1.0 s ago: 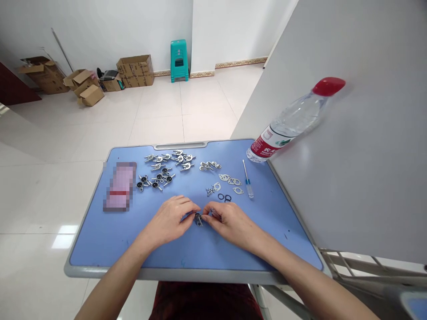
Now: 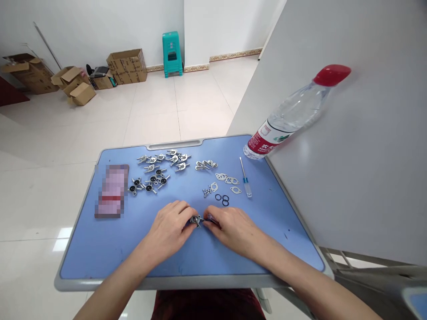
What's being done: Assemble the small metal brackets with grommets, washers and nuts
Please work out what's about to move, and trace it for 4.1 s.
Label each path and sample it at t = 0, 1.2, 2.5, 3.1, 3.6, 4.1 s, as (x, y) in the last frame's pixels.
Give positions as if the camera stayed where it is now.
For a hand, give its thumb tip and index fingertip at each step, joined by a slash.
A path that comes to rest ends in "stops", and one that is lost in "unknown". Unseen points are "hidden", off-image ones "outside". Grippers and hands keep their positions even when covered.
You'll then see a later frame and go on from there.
right hand: (209, 222)/(207, 222) (208, 225)/(210, 232) (202, 219)/(206, 231) (202, 219)/(207, 232) (203, 218)/(209, 234) (204, 222)/(204, 228)

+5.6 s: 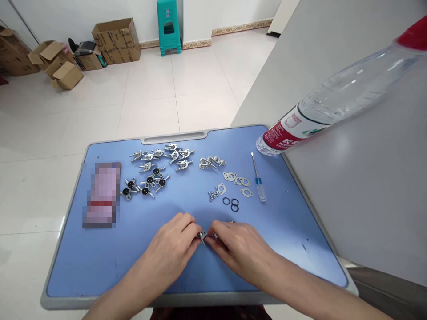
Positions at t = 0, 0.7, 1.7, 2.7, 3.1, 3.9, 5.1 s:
oval metal washer plate: (202, 235) (202, 235) (202, 234) (200, 234) (200, 234) (200, 236) (225, 237)
left hand: (196, 236)/(201, 239) (197, 237)/(202, 238) (196, 236)/(201, 237) (196, 237)/(200, 235) (196, 236)/(197, 236) (198, 237)/(201, 237) (200, 245)/(197, 234)
right hand: (211, 234)/(215, 243) (216, 239)/(215, 239) (216, 235)/(214, 239) (217, 236)/(217, 243) (216, 236)/(215, 241) (214, 238)/(209, 233) (225, 232)/(232, 236)

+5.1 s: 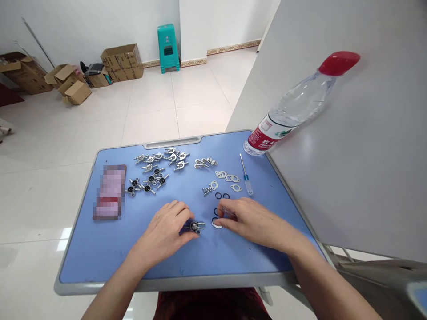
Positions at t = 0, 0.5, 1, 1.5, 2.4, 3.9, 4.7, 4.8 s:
oval metal washer plate: (217, 225) hidden hidden hidden hidden (213, 207) (200, 221) (198, 217)
left hand: (196, 233)/(193, 224) (192, 227)/(192, 226) (193, 226)/(193, 225) (191, 224)/(193, 222) (189, 223)/(196, 211) (182, 209)/(191, 210) (190, 219)/(194, 225) (190, 217)/(193, 222)
right hand: (217, 220)/(223, 223) (204, 220)/(202, 226) (203, 220)/(205, 225) (203, 219)/(205, 223) (207, 223)/(206, 225) (215, 206)/(218, 213) (197, 216)/(206, 219) (199, 219)/(209, 220)

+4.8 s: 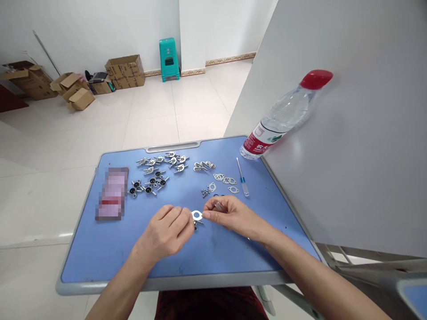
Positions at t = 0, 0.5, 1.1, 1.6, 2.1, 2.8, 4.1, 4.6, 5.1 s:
oval metal washer plate: (197, 215) (193, 210) (185, 214) (187, 217) (184, 215) (188, 220) (194, 223) stops
left hand: (189, 215)/(192, 220) (184, 211)/(186, 219) (179, 209)/(179, 220) (181, 213)/(180, 224) (175, 214)/(176, 222) (182, 216)/(184, 227) (195, 223)/(191, 224) stops
right hand: (197, 217)/(207, 218) (197, 206)/(201, 213) (199, 227)/(198, 222) (197, 226)/(198, 222) (193, 227)/(197, 228) (194, 225)/(196, 232) (205, 225)/(201, 223) (204, 225)/(202, 226) (205, 224)/(204, 227)

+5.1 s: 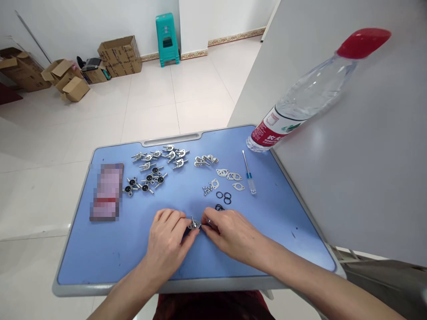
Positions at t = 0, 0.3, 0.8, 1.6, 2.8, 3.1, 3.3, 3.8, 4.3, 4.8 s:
right hand: (206, 225)/(205, 228) (207, 225)/(205, 229) (207, 226)/(205, 231) (208, 227)/(206, 231) (221, 202)/(221, 206) (211, 221)/(209, 226) (207, 228)/(205, 231) (208, 227)/(207, 232) (218, 188)/(211, 187) (211, 183)/(207, 181)

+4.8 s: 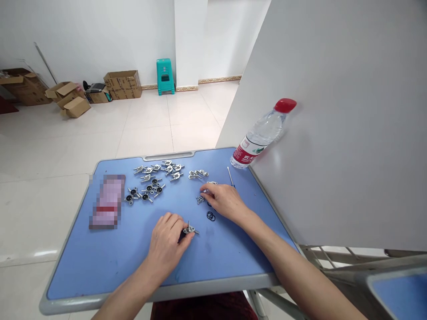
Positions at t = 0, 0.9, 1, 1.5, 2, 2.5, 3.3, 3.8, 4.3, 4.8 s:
tiny silver screw: hidden (199, 215) (200, 214) (204, 233) (200, 227) (200, 227) hidden hidden hidden (193, 229)
right hand: (204, 193)/(200, 192) (204, 215)/(200, 217) (205, 216)/(202, 218) (208, 233)/(206, 234) (205, 224)/(199, 228) (204, 226)/(202, 229) (206, 222)/(205, 225) (204, 223)/(201, 225) (204, 220)/(201, 225) (194, 228)/(196, 232)

